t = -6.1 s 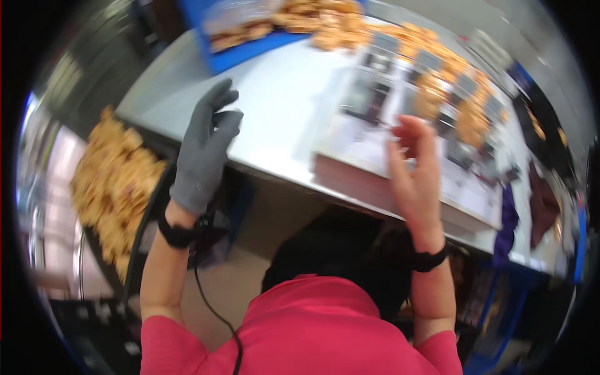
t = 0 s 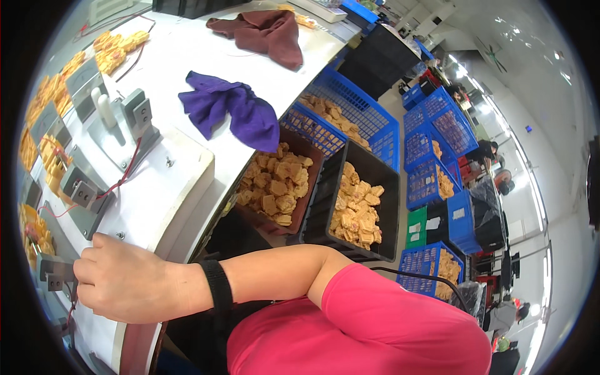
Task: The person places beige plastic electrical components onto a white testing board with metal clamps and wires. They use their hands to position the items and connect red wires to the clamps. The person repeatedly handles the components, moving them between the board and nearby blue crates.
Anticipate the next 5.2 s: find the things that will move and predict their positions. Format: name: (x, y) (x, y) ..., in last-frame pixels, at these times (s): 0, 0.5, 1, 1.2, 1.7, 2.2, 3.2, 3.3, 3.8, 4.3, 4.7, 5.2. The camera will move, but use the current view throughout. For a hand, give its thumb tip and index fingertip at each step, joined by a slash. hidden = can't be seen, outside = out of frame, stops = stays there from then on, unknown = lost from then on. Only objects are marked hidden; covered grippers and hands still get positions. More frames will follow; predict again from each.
right hand: (103, 299)/(108, 295) (106, 305)/(110, 303) (119, 300)/(106, 295) (118, 298)/(104, 295) (128, 273)/(116, 271) (128, 268)/(115, 270) (131, 290)/(113, 284) (130, 292)/(112, 287) (123, 296)/(108, 292) (118, 296)/(107, 291) (110, 299)/(106, 293) (104, 300)/(102, 292)

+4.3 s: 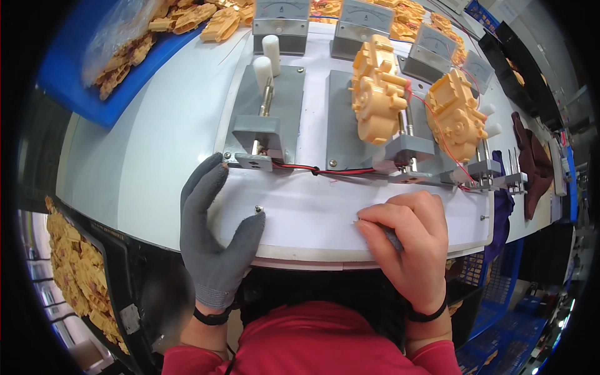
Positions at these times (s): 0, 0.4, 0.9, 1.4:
left hand: (251, 220)/(219, 169) (239, 213)/(209, 163) (239, 205)/(208, 154) (241, 194)/(210, 89)
right hand: (363, 223)/(373, 216) (359, 218)/(372, 217) (356, 213)/(367, 210) (379, 199)/(418, 152)

